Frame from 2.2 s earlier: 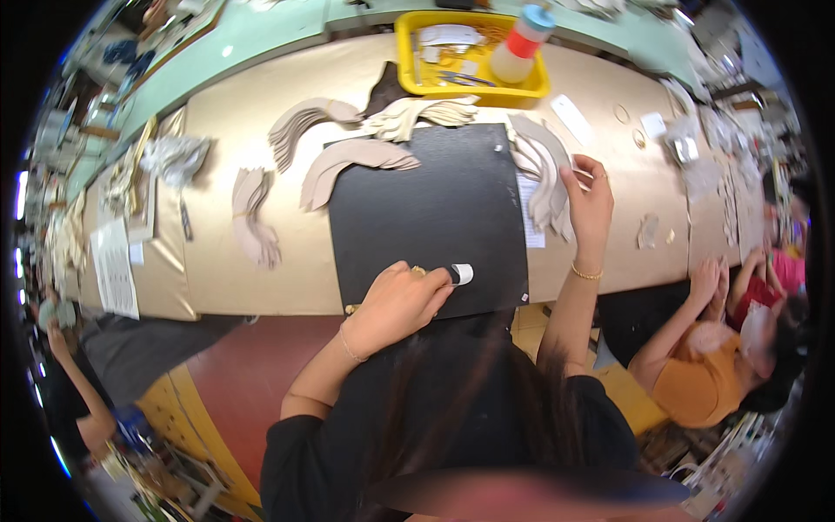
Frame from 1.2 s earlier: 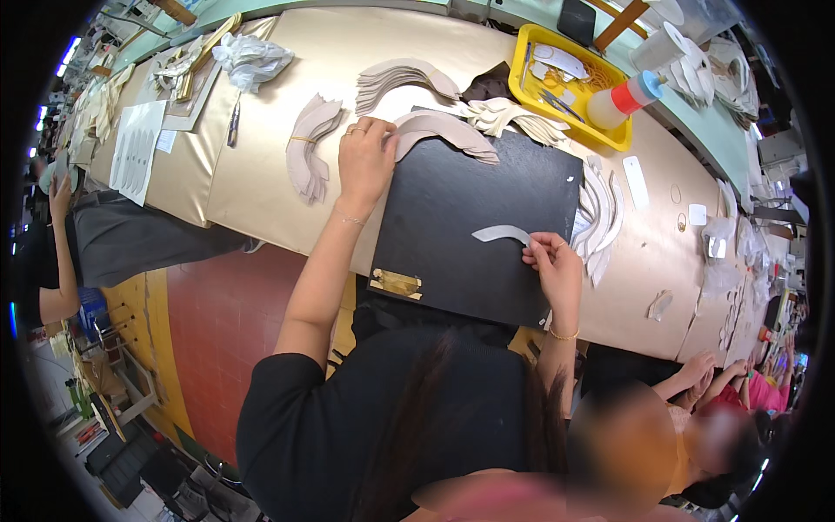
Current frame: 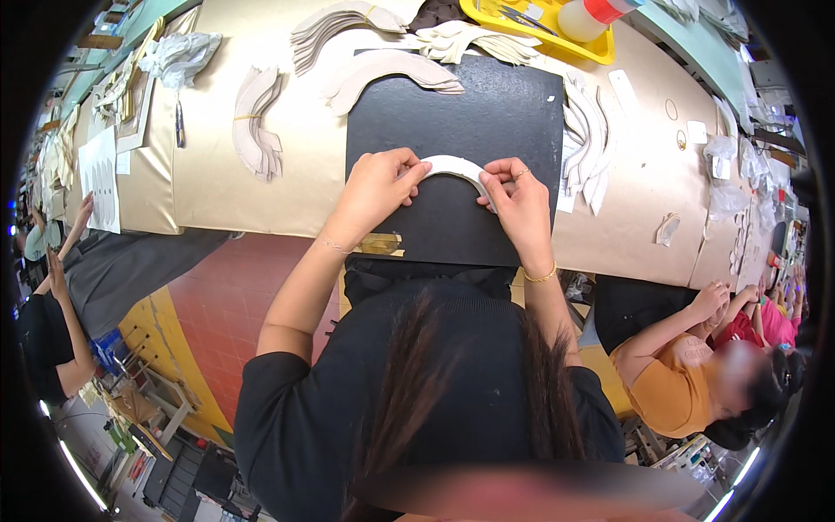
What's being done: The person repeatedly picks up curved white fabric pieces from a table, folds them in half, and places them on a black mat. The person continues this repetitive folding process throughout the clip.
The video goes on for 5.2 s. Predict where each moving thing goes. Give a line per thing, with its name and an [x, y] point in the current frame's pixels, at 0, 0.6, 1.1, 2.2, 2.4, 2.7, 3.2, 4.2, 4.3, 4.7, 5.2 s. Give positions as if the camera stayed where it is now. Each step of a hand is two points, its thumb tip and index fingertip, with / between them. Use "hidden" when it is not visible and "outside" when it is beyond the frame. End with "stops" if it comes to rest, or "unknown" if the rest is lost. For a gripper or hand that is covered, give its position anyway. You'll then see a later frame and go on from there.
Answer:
white curved lining strip: [451, 163] [449, 164] [450, 165] [452, 164] [450, 164] [451, 165] [455, 166] [447, 168] [446, 168] [441, 176] [546, 149]
beige curved fabric piece: [451, 170] [451, 170] [451, 170] [451, 170] [451, 170] [451, 170] [451, 170] [445, 166] [444, 168] [438, 173] [549, 149]
left hand: [429, 167]/[419, 180] [427, 166]/[409, 173] [428, 166]/[409, 174] [459, 211]/[469, 170] [467, 215]/[478, 175] [470, 221]/[482, 182] [474, 250]/[497, 213] [377, 129]/[369, 101] [380, 99]/[366, 70] [414, 78]/[400, 48] [467, 47]/[453, 34]
right hand: [482, 175]/[486, 169] [480, 171]/[485, 167] [478, 172]/[482, 161] [489, 185]/[495, 169] [496, 199]/[501, 187] [500, 202]/[504, 199] [522, 204]/[529, 201] [465, 182]/[477, 164] [464, 182]/[474, 167] [458, 188]/[464, 170] [554, 171]/[560, 157]

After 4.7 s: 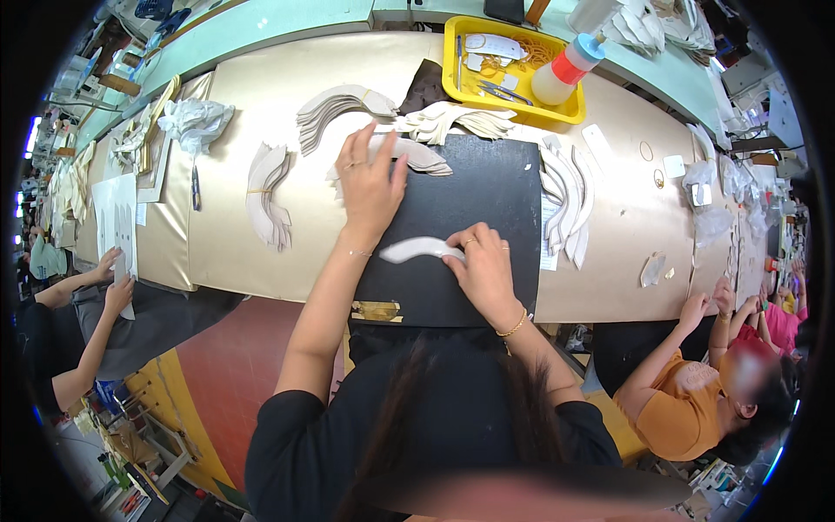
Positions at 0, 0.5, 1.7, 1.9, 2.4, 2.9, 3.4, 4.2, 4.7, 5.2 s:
white curved lining strip: [433, 247] [525, 215] hidden hidden hidden hidden hidden hidden hidden hidden
beige curved fabric piece: [431, 245] [526, 215] hidden hidden hidden hidden hidden hidden hidden hidden
bunch of cream curved strips: hidden [458, 113] [475, 229] [474, 230] [459, 249] [414, 269] [497, 163] hidden hidden [495, 174]
layered white curved lining strips: hidden hidden hidden hidden [459, 228] [431, 230] [331, 196] [424, 220] [431, 221] [421, 272]
left hand: [406, 157]/[392, 130] [452, 123]/[440, 111] [430, 240]/[448, 226] [430, 247]/[449, 230] [436, 249]/[464, 253] [419, 235]/[440, 244] [327, 208]/[345, 201] [423, 230]/[433, 223] [432, 236]/[435, 226] [432, 235]/[438, 247]
right hand: [449, 257]/[454, 240] [534, 234]/[539, 220] [486, 244]/[507, 226] [487, 243]/[503, 235] [480, 255]/[479, 251] [435, 260]/[434, 254] [526, 165]/[527, 154] [445, 216]/[441, 207] [453, 214]/[453, 209] [441, 239]/[436, 237]

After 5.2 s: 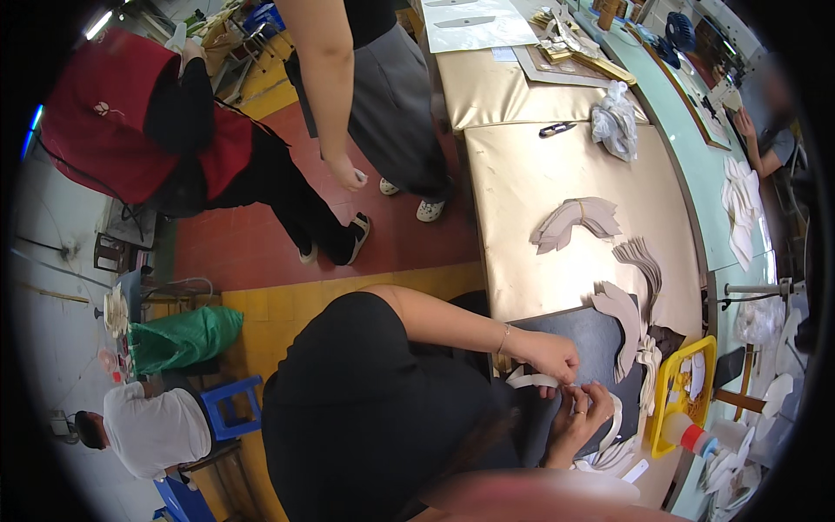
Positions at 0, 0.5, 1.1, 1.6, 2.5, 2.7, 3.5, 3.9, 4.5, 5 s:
layered white curved lining strips: [538, 380] [532, 374] [561, 355] [553, 349] [594, 345] [594, 345] [594, 345] [594, 345] [565, 345] [580, 441]
clear backing film: hidden hidden [529, 382] [508, 389] [505, 353] hidden hidden hidden hidden hidden
beige curved fabric piece: hidden [629, 319] [629, 319] [629, 319] [629, 319] [629, 319] [629, 319] [629, 319] [628, 330] [591, 376]
left hand: [571, 382]/[560, 388] [565, 378]/[553, 384] [593, 345]/[586, 350] [606, 355]/[615, 351] [484, 330]/[492, 331] [458, 287]/[458, 286] [504, 271]/[500, 265] [453, 300]/[439, 299] [611, 322]/[624, 316] [570, 365]/[576, 354]
right hand: [569, 390]/[575, 388] [548, 394]/[560, 389] [511, 399]/[520, 401] [480, 403]/[486, 404] [527, 366]/[538, 358] [523, 357]/[528, 349] [561, 371]/[568, 364] [594, 380]/[604, 371] [561, 364]/[570, 364] [560, 458]/[557, 469]

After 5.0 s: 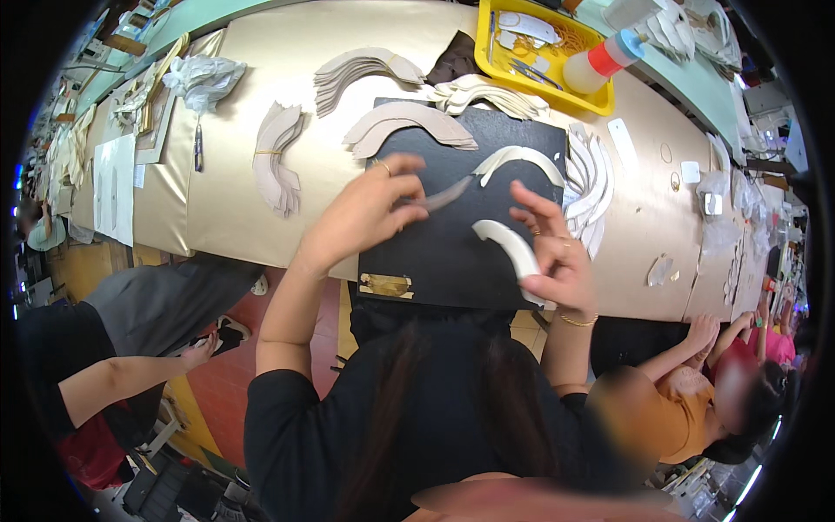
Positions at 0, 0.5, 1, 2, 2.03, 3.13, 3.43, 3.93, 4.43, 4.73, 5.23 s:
layered white curved lining strips: [514, 245] [514, 236] [456, 220] [450, 225] [450, 225] [458, 220] [456, 219] [463, 221] [457, 222] [460, 222] [449, 238]
beige curved fabric piece: [441, 198] [468, 225] [458, 221] stops
left hand: [423, 214]/[412, 203] [449, 221]/[445, 207] [427, 224]/[426, 227] [418, 232]/[404, 238] [418, 232]/[404, 237] [456, 265]/[472, 233] [461, 266]/[480, 235] [443, 244]/[451, 221] [428, 246]/[438, 219] [430, 235]/[431, 209] [425, 237]/[429, 225]
right hand: [521, 283]/[542, 279] [514, 249]/[506, 236] [482, 245]/[482, 238] [482, 235]/[491, 246] [482, 235]/[491, 245] [495, 248]/[503, 244] [495, 250]/[503, 251] [499, 237]/[505, 213] [470, 283]/[491, 233] [481, 266]/[496, 230] [468, 244]/[467, 230]

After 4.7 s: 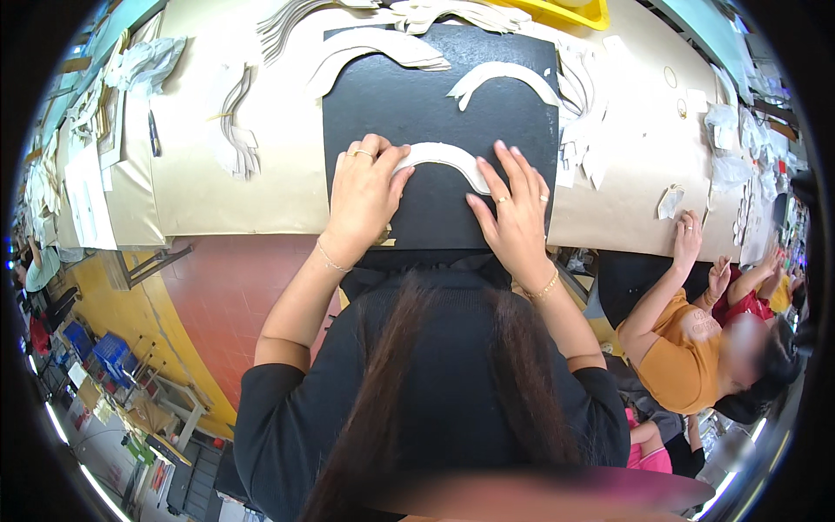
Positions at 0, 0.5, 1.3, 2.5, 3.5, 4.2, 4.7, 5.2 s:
layered white curved lining strips: [440, 154] [429, 173] [414, 233] [392, 270] [431, 160] [425, 160] [437, 157] [441, 159]
beige curved fabric piece: [437, 151] [437, 151] [615, 122] hidden hidden hidden hidden hidden
beige curved fabric piece: [372, 40] [372, 40] [372, 40] [463, 160] [431, 158] stops
left hand: [407, 172]/[405, 143] [402, 175]/[404, 162] [603, 96]/[622, 82] [431, 167]/[431, 146] [403, 166]/[390, 179] [385, 170]/[365, 181] [447, 210]/[463, 175] [460, 217]/[479, 185]
right hand: [470, 202]/[483, 159] [452, 178]/[449, 162] [434, 237]/[435, 229] [427, 265]/[413, 255] [468, 167]/[474, 167] [468, 167]/[474, 163] [479, 178]/[488, 170] [488, 198]/[498, 199]

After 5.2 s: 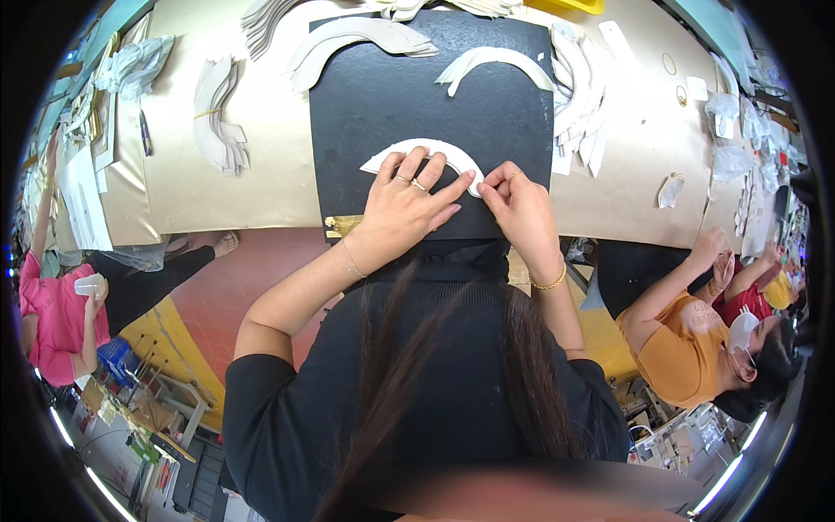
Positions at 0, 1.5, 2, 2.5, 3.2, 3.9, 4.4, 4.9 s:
layered white curved lining strips: [433, 147] [416, 168] [455, 139] [446, 148] [611, 123] [430, 147] stops
beige curved fabric piece: [431, 145] [431, 145] [423, 152] [422, 152] [602, 139] hidden hidden hidden
beige curved fabric piece: [363, 29] [363, 29] [363, 29] [362, 31] [447, 151] [426, 148] stops
beige curved fabric piece with pale backing: hidden hidden hidden [377, 36] [375, 89] stops
left hand: [453, 206]/[472, 174] [392, 173]/[399, 164] [336, 84]/[331, 63] [329, 47]/[321, 39] [420, 163]/[419, 133] [392, 161]/[392, 163] [394, 157]/[382, 172] [397, 156]/[379, 170]
right hand: [482, 187]/[492, 187] [436, 171]/[430, 148] [455, 165]/[473, 143] [454, 167]/[467, 149] [596, 109]/[609, 107] [463, 153]/[467, 156] [460, 151]/[472, 164] [461, 151]/[472, 163]

